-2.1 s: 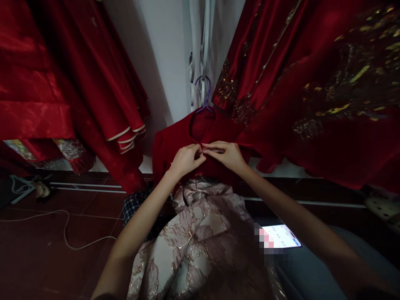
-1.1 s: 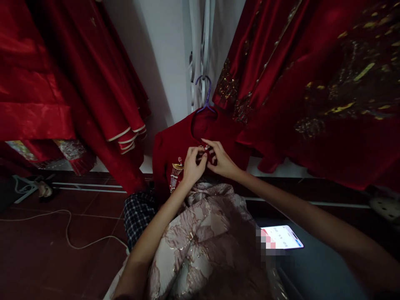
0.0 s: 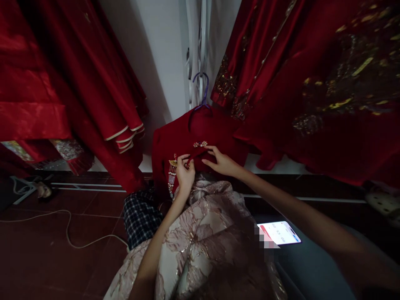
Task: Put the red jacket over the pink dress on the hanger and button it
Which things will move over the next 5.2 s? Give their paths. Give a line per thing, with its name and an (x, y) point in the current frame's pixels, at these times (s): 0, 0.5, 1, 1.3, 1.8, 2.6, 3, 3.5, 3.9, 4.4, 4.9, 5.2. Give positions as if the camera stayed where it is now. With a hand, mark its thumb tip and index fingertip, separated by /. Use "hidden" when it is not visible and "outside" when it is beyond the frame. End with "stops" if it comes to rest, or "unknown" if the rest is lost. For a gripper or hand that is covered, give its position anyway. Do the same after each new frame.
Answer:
left hand: (193, 161)/(189, 156) (193, 163)/(193, 159) (191, 169)/(186, 161) (184, 168)/(181, 165) (179, 163)/(176, 161) (179, 163)/(177, 158) (176, 171)/(174, 164) (193, 172)/(186, 166) unknown
right hand: (204, 161)/(205, 149) (200, 176)/(202, 166) (201, 171)/(204, 168) (200, 171)/(202, 169) (195, 172)/(197, 169) (183, 158)/(184, 156) (193, 163)/(189, 163) (213, 180)/(212, 182) (212, 185)/(207, 187) (218, 178)/(214, 169) (215, 171)/(215, 171) (197, 178)/(201, 173)

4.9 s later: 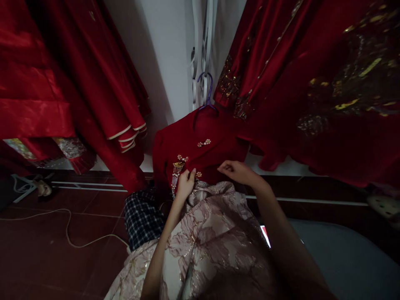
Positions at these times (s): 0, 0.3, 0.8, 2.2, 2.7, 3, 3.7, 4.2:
left hand: (197, 171)/(198, 174) (195, 169)/(195, 168) (182, 185)/(186, 182) (187, 180)/(185, 177) (180, 180)/(181, 175) (176, 178)/(176, 175) (188, 180)/(185, 179) (180, 162)/(181, 162)
right hand: (218, 171)/(218, 171) (200, 178)/(204, 173) (200, 178)/(203, 174) (188, 177)/(189, 174) (194, 172)/(193, 170) (204, 163)/(202, 161) (190, 178)/(190, 177) (193, 179)/(193, 177)

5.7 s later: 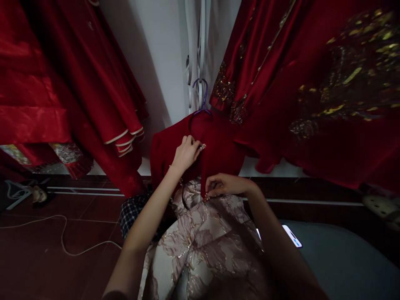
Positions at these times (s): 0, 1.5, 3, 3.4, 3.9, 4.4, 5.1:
red jacket with jeweled clasps: (199, 150) (196, 158) (164, 194) stops
pink floral brocade dress: (201, 239) (201, 239) (201, 229) stops
left hand: (203, 150)/(201, 146) (193, 144)/(191, 130) (164, 133)/(161, 122) (160, 135)/(160, 137) (174, 162)/(174, 164) (204, 164)/(201, 162) (212, 168)/(208, 165)
right hand: (211, 197)/(207, 194) (201, 136)/(222, 129) (237, 130)/(236, 131) (248, 129)/(248, 128) (244, 156)/(241, 156) (253, 138)/(252, 138) (253, 131)/(250, 129)

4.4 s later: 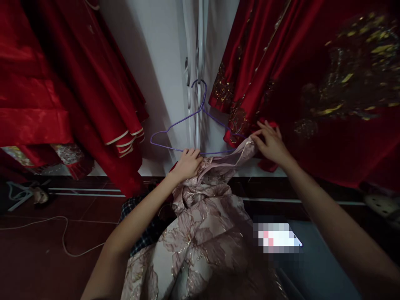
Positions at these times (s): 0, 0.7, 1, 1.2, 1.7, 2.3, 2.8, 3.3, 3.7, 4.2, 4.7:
red jacket with jeweled clasps: (165, 200) (165, 200) (165, 200) (165, 200) (165, 200) (165, 200) (165, 200) (163, 187) (152, 164) (166, 169) (163, 165)
pink floral brocade dress: (201, 230) (201, 230) (203, 230) (202, 230) (200, 230) (201, 228) (200, 227) (201, 222) (201, 224) (199, 225) (199, 230)
left hand: (203, 165)/(201, 162) (211, 168)/(208, 166) (212, 162)/(211, 160) (177, 151)/(178, 152) (154, 153)/(155, 153) (152, 152)/(153, 151) (160, 136)/(167, 134) (163, 179)/(162, 178) (152, 132)/(152, 135) (191, 114)/(189, 117) (178, 125)/(176, 128)
right hand: (252, 138)/(251, 138) (251, 131)/(249, 130) (243, 124)/(241, 119) (241, 125)/(241, 120) (241, 124)/(244, 125) (241, 123)/(243, 124) (238, 127)/(242, 127) (236, 129)/(243, 128) (236, 129)/(240, 128) (235, 129)/(238, 131) (195, 138)/(192, 139)

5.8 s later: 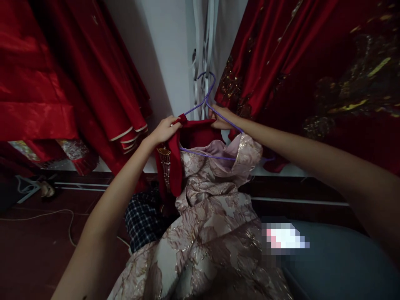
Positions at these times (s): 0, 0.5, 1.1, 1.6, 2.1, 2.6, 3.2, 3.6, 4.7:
red jacket with jeweled clasps: (176, 150) (192, 141) (200, 144) (205, 143) (210, 148) stops
left hand: (180, 124)/(180, 129) (184, 130)/(184, 129) (188, 134)/(186, 131) (190, 136)/(187, 131) (201, 145)/(201, 142) (199, 157)/(196, 152) (201, 158)/(203, 155) (206, 158)/(207, 155) (212, 155)/(211, 155)
right hand: (211, 126)/(209, 118) (281, 131)/(277, 123) (238, 147)/(236, 139) (214, 125)/(216, 133) (207, 152)/(211, 152) (207, 161)/(209, 153) (208, 155)/(206, 150) (211, 154)/(207, 147) (214, 153)/(210, 143)

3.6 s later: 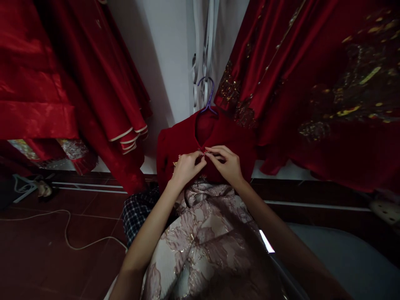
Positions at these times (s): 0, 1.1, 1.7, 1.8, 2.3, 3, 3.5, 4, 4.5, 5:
left hand: (205, 160)/(206, 157) (210, 156)/(209, 156) (228, 183)/(223, 171) (233, 187)/(230, 174) (213, 173)/(203, 178) (198, 170)/(198, 171) (194, 170)/(196, 168) (182, 165)/(180, 160) stops
right hand: (210, 156)/(206, 149) (213, 155)/(209, 145) (219, 161)/(223, 149) (220, 159)/(224, 149) (227, 167)/(228, 165) (213, 169)/(215, 169) (198, 172)/(200, 168) (193, 166)/(195, 164) (187, 160)/(188, 159) (186, 161)/(186, 159)

